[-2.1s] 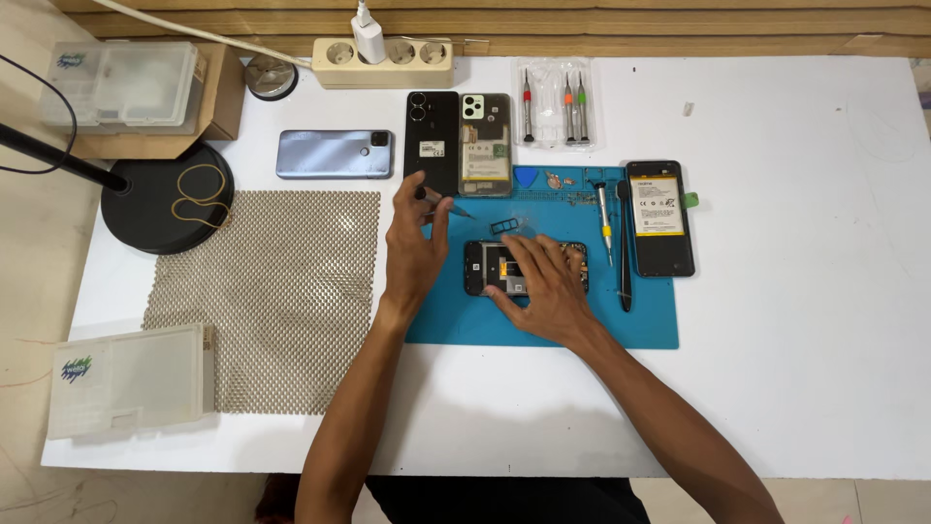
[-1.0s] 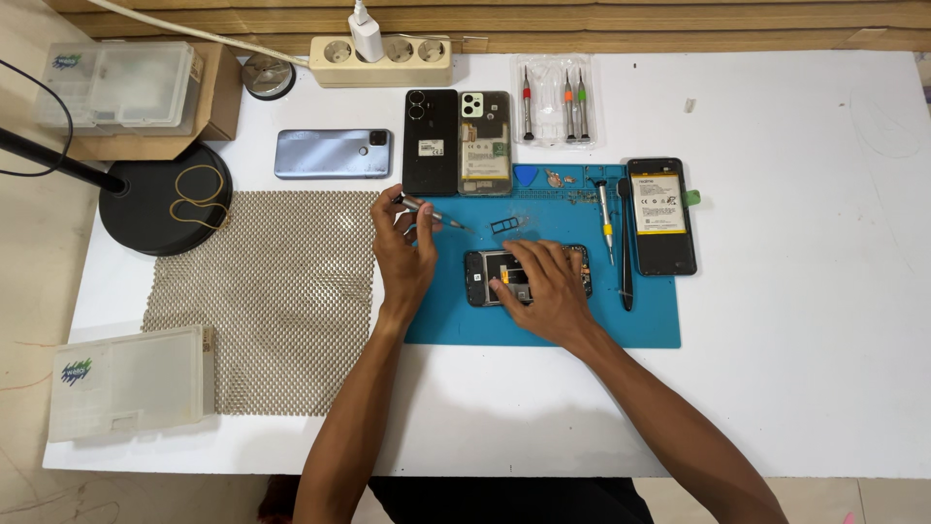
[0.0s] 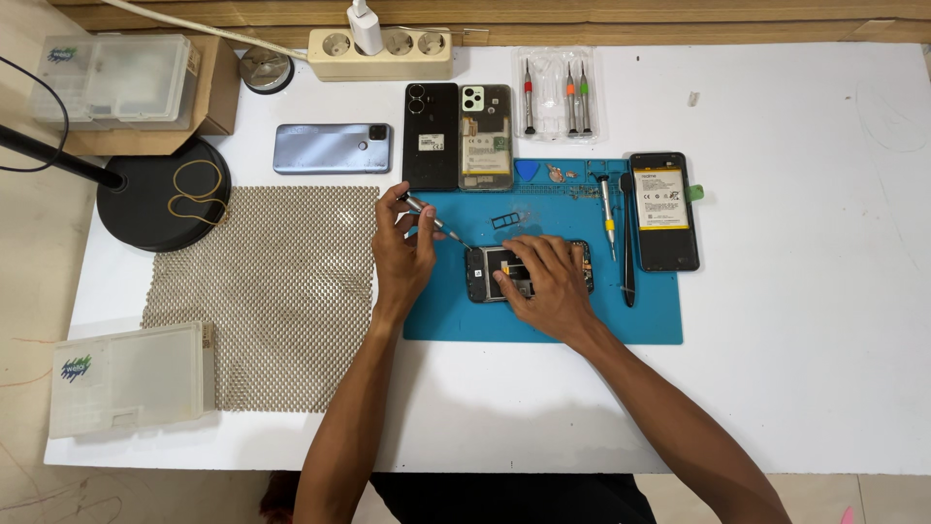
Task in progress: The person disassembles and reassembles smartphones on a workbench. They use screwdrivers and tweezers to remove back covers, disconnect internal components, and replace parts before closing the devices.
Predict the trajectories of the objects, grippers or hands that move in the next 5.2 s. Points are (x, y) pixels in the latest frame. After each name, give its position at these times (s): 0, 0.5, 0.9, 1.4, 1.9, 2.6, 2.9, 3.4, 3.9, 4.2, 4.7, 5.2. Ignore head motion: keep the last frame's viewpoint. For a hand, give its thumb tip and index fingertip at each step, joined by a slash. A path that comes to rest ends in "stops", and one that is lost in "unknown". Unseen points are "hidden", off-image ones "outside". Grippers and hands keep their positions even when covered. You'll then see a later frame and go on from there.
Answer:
silver screwdriver with blue band: (435, 220) (436, 220) (435, 219) hidden hidden (469, 231) (467, 227) (470, 228) (466, 230) stops
black toothbrush with white bristles: (628, 239) (628, 239) (628, 239) (628, 239) (628, 239) (628, 239) (628, 239) (628, 239) (628, 239) (625, 243) (618, 232) (522, 231)
left hand: (432, 213)/(409, 184) (436, 214)/(412, 185) (436, 215)/(415, 185) (472, 243)/(465, 210) (478, 247)/(487, 210) (482, 249)/(482, 208) (472, 247)/(474, 206) (480, 254)/(476, 208) (471, 253)/(473, 206) (472, 251)/(469, 208) (469, 245)/(463, 199) (472, 252)/(463, 205)
right hand: (499, 280)/(508, 247) (500, 279)/(507, 247) (500, 280)/(507, 247) (499, 279)/(508, 248) (500, 280)/(508, 245) (501, 280)/(507, 248) (511, 297)/(518, 246) (570, 317)/(575, 243) (629, 241)/(619, 225) (610, 246)/(615, 226) (617, 219)/(609, 208) (534, 247)/(521, 217)

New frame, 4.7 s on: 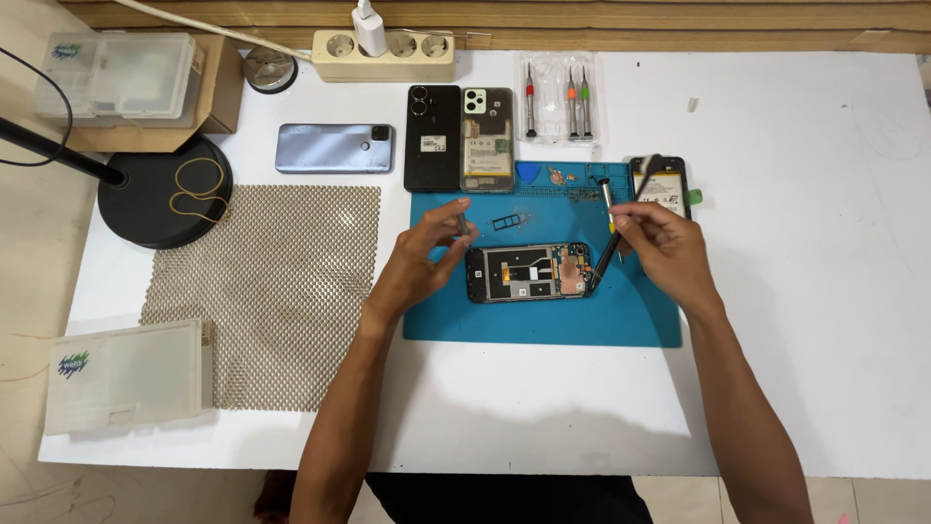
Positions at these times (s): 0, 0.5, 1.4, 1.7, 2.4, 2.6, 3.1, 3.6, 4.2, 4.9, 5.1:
opened smartphone with exposed internals: (528, 272) (528, 272) (528, 272) (527, 277) (511, 261) (516, 272) (523, 317) (512, 362) (520, 371) (518, 367) (495, 373)
silver screwdriver with blue band: (463, 223) (462, 229) (454, 217) (457, 249) (426, 234) (419, 220) (468, 209) (481, 247) (489, 256) (484, 251) (468, 250)
black toothbrush with white bristles: (623, 226) (531, 222) (540, 233) (555, 247) (550, 323) (546, 375) (521, 400) (531, 404) (505, 419) (495, 420) (521, 404)
left hand: (472, 244)/(466, 199) (475, 252)/(466, 205) (460, 239)/(434, 188) (479, 326)/(458, 248) (488, 301)/(447, 242) (473, 302)/(434, 232) (449, 309)/(467, 227) (428, 343)/(475, 270) (439, 360)/(487, 282) (438, 357)/(480, 282) (411, 358)/(465, 275)
right hand: (618, 220)/(610, 210) (535, 247)/(523, 218) (535, 246)/(535, 219) (535, 253)/(531, 230) (503, 325)/(517, 304) (506, 416)/(517, 395) (517, 431)/(529, 439) (529, 415)/(542, 427) (516, 431)/(527, 431) (507, 458)/(508, 425) (533, 450)/(534, 423)

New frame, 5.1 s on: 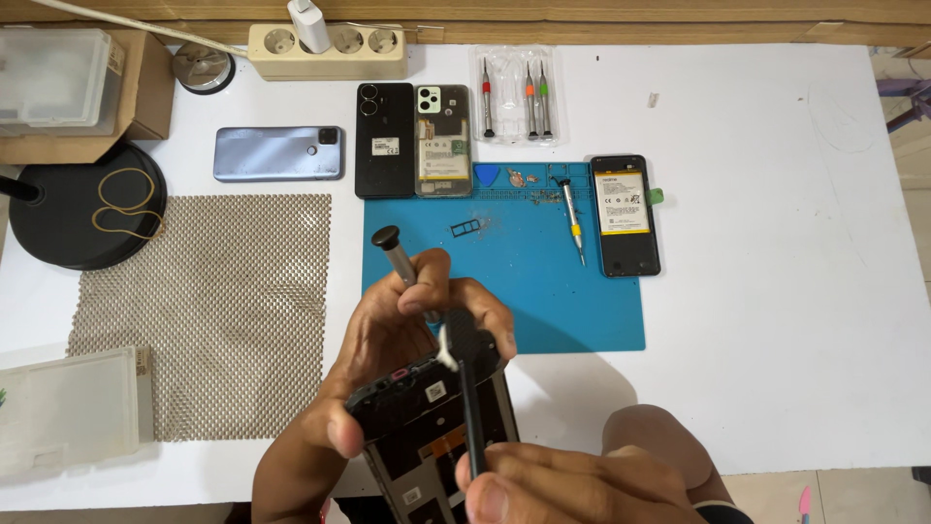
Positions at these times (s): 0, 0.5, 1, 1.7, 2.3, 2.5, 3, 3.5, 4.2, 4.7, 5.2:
opened smartphone with exposed internals: (441, 444) (465, 435) (443, 448) (442, 441) (457, 434) (449, 417) (458, 322) (460, 311) (458, 254) (484, 280) (494, 282)
silver screwdriver with blue band: (416, 290) (437, 291) (418, 294) (417, 290) (426, 291) (408, 279) (385, 225) (375, 215) (364, 239) (402, 259) (421, 255)
black toothbrush with white bristles: (477, 458) (421, 498) (481, 477) (480, 464) (427, 491) (396, 486) (463, 412) (483, 360) (589, 245) (575, 237) (549, 247)
left hand: (348, 427)/(417, 310) (379, 424)/(435, 316) (352, 441)/(419, 318) (352, 426)/(423, 305) (372, 427)/(424, 314) (360, 420)/(412, 294) (395, 320)/(393, 234) (402, 297)/(391, 232) (426, 281)/(381, 250) (436, 325)/(428, 259) (445, 333)/(428, 275)
right hand: (490, 508)/(490, 484) (463, 508)/(468, 488) (496, 513)/(499, 484) (502, 523)/(498, 481) (456, 482)/(470, 464) (438, 487)/(449, 464) (454, 411)/(454, 418) (472, 370)/(478, 360) (574, 247)/(580, 237) (557, 235)/(564, 229) (536, 253)/(543, 242)

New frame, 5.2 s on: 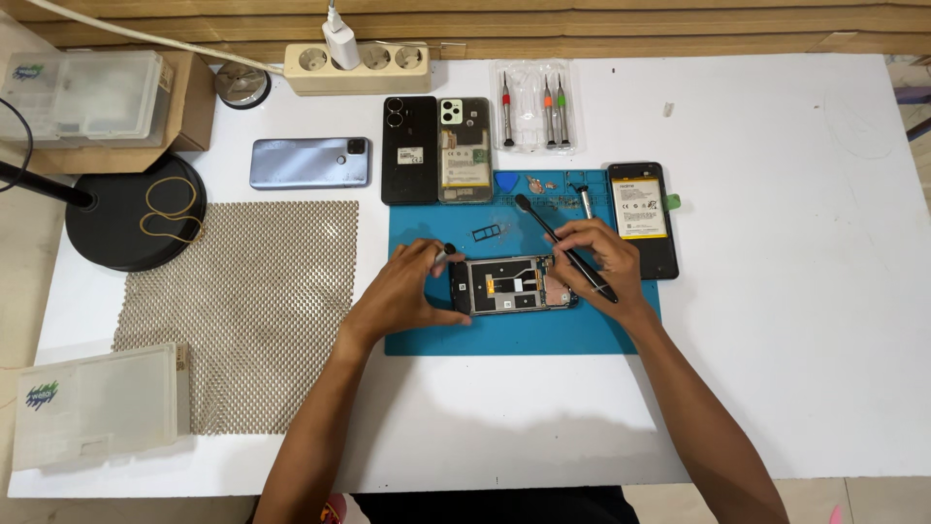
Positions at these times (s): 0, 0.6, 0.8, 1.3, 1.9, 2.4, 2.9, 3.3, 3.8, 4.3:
silver screwdriver with blue band: (441, 258) (427, 215) (416, 211) (427, 216) (428, 218) (430, 220) (434, 226) (453, 238) (456, 252) (462, 259)
left hand: (463, 333)/(447, 277) (423, 223)/(440, 221) (418, 214)/(423, 200) (433, 218)/(399, 181) (426, 216)/(391, 184) (428, 219)/(393, 186) (442, 230)/(409, 195) (458, 252)/(440, 209) (460, 271)/(454, 228) (465, 277)/(463, 237)
right hand: (552, 255)/(558, 244) (585, 261)/(560, 247) (589, 259)/(562, 244) (542, 272)/(525, 261) (476, 260)/(476, 241) (471, 256)/(473, 247) (470, 260)/(472, 252) (473, 267)/(470, 257) (491, 278)/(469, 276) (492, 278)/(473, 279)

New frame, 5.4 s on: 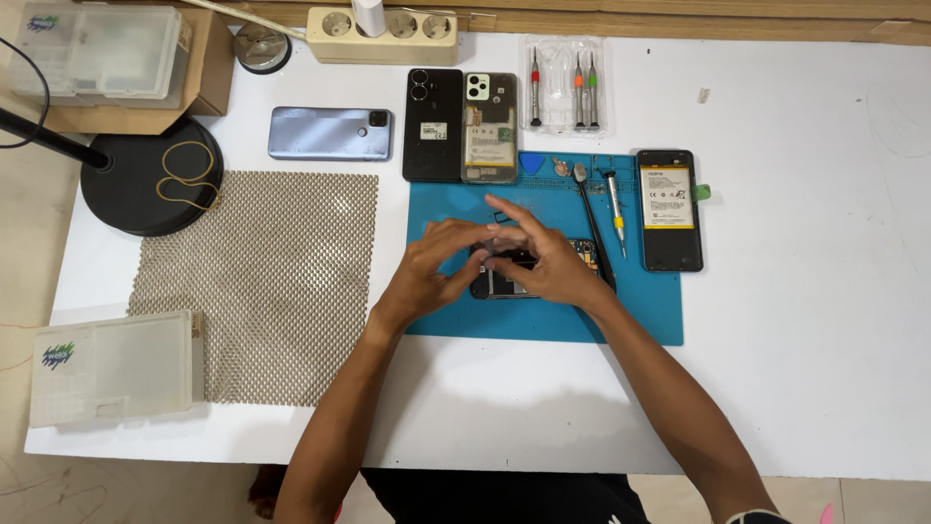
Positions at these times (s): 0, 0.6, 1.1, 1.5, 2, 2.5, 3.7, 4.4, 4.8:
silver screwdriver with blue band: (490, 245) (488, 244) (485, 242) (486, 245) (481, 246) (488, 248) (469, 229) (482, 258) (488, 268)
left hand: (488, 262)/(495, 230) (495, 264)/(494, 222) (491, 263)/(493, 225) (489, 262)/(491, 229) (487, 261)/(487, 227) (488, 264)/(495, 230) (482, 243)/(448, 196) (482, 279)/(487, 230) (488, 290)/(498, 248)
right hand: (488, 272)/(488, 202) (493, 272)/(490, 207) (494, 230)/(495, 218) (492, 228)/(496, 222) (522, 230)/(527, 224) (527, 249)/(532, 230) (504, 267)/(515, 226) (505, 297)/(495, 252) (506, 299)/(492, 251)

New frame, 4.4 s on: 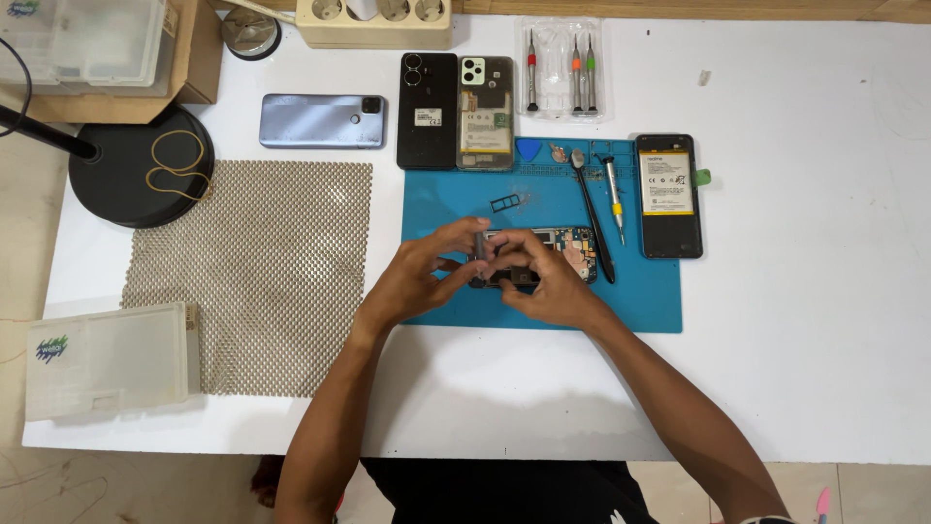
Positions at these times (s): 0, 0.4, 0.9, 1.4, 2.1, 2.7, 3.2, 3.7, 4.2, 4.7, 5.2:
opened smartphone with exposed internals: (532, 256) (533, 259) (531, 258) (533, 257) (533, 258) (535, 258) (546, 259) (533, 258) (528, 264) (525, 261) (533, 231)
silver screwdriver with blue band: (480, 249) (486, 259) (488, 267) (490, 269) (487, 269) (484, 260) (487, 255) (477, 252) (451, 235) (453, 244) (447, 234)
left hand: (480, 270)/(485, 220) (487, 282)/(496, 239) (485, 287)/(501, 252) (489, 290)/(497, 262) (488, 288)/(498, 262) (488, 280)/(492, 244) (489, 278)/(491, 236) (480, 279)/(479, 235) (486, 293)/(450, 237) (477, 296)/(456, 234) (496, 283)/(446, 251)
right hand: (503, 288)/(493, 242) (504, 290)/(490, 241) (503, 290)/(500, 228) (489, 292)/(495, 224) (488, 293)/(492, 228) (485, 287)/(487, 228) (488, 286)/(490, 227) (538, 302)/(534, 225) (547, 304)/(540, 229) (553, 274)/(563, 202) (559, 232)/(565, 198)

